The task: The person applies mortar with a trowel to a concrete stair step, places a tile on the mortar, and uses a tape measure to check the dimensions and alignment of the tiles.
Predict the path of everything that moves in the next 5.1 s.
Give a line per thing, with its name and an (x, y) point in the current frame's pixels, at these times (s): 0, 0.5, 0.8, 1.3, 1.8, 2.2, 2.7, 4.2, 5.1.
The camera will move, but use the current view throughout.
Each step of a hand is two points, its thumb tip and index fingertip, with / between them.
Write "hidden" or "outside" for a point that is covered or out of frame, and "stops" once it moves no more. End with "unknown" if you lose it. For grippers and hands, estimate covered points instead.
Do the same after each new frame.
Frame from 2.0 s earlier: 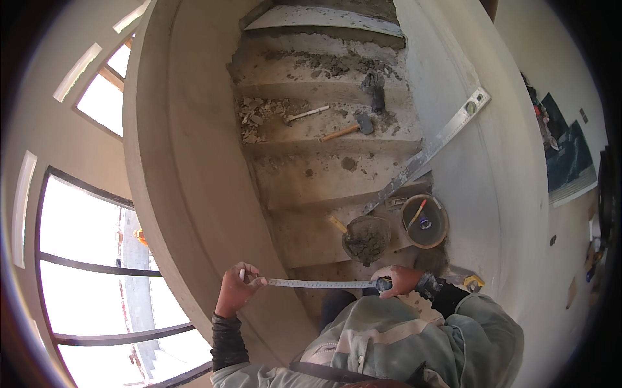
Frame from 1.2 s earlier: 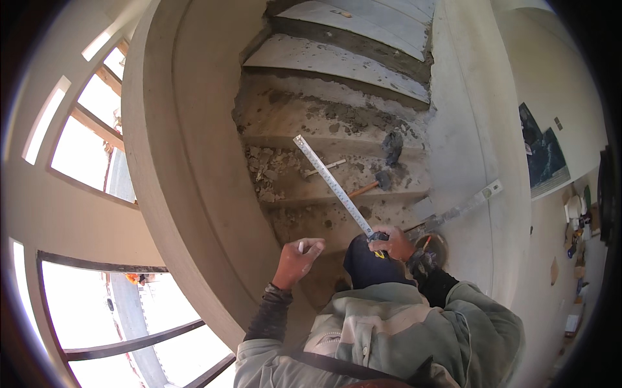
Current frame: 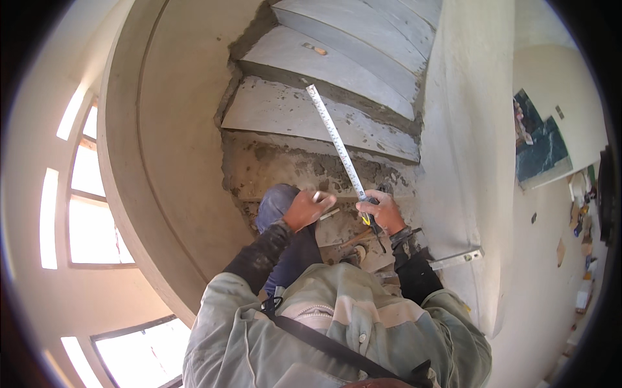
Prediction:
tape measure: (369, 205) (369, 182) (420, 245) (413, 236) (438, 282) (431, 261) (429, 236) (394, 197) (399, 196)
red and white pencil: (317, 197) (330, 175) (292, 148) (320, 174) (289, 148) (304, 150) (304, 143) (319, 109) (320, 108)
left hand: (333, 202)/(330, 203) (348, 148)/(346, 157) (306, 119)/(304, 130) (334, 147)/(334, 153) (298, 121)/(297, 132) (308, 126)/(312, 132) (304, 119)/(309, 122) (322, 98)/(323, 92) (323, 89)/(324, 93)
right hand: (359, 207)/(360, 205) (361, 190)/(375, 164) (415, 267)/(420, 243) (408, 254)/(412, 239) (432, 312)/(440, 295) (427, 288)/(433, 278) (425, 262)/(430, 247) (385, 188)/(393, 193) (391, 185)/(398, 191)

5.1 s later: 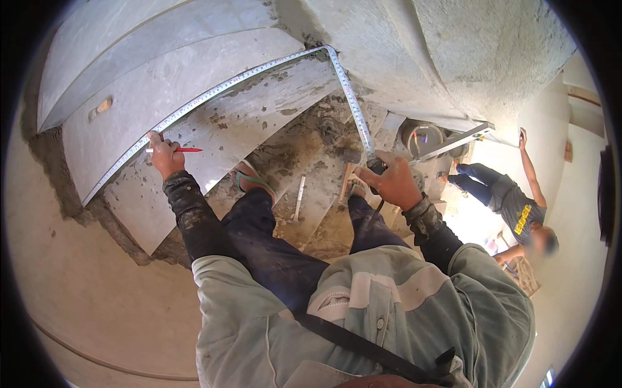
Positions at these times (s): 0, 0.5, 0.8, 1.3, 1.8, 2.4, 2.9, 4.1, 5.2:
tape measure: (376, 166) (377, 164) (377, 165) (378, 164) (379, 163) (377, 163) (381, 163) (383, 168) (445, 257)
red and white pencil: (179, 149) (180, 149) (179, 150) (179, 150) (180, 149) (182, 148) (190, 133) (183, 147) (341, 288)
left hand: (156, 132)/(162, 130) (151, 132)/(161, 131) (150, 132)/(162, 130) (151, 132)/(162, 132) (150, 131)/(162, 131) (151, 131)/(165, 131) (162, 116)/(171, 118) (154, 129)/(167, 128) (325, 263)/(326, 257)
right hand: (361, 173)/(371, 161) (361, 172)/(375, 166) (363, 175)/(368, 166) (362, 175)/(369, 165) (363, 169)/(374, 164) (364, 168)/(374, 165) (371, 164)/(379, 161) (369, 171)/(382, 173) (444, 272)/(438, 245)

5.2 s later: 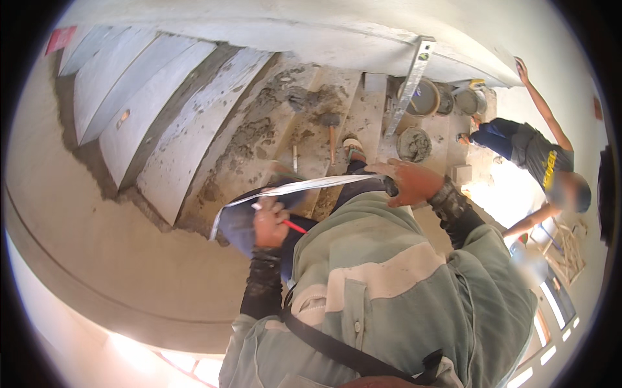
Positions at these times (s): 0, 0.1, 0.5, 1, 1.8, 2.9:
tape measure: (389, 184) (394, 192) (449, 202) (437, 269) (445, 248) hidden
red and white pencil: (286, 222) (303, 228) (282, 233) (261, 250) (337, 216) (402, 163)
left hand: (265, 196)/(267, 191) (295, 200)/(296, 194) (267, 204)/(274, 201) (258, 227)/(259, 223) (345, 217)/(341, 215) (407, 164)/(404, 163)
right hand: (391, 202)/(375, 170) (399, 211)/(383, 180) (448, 220)/(452, 204) (432, 263)/(437, 263) (442, 241)/(442, 237) (461, 233)/(461, 226)

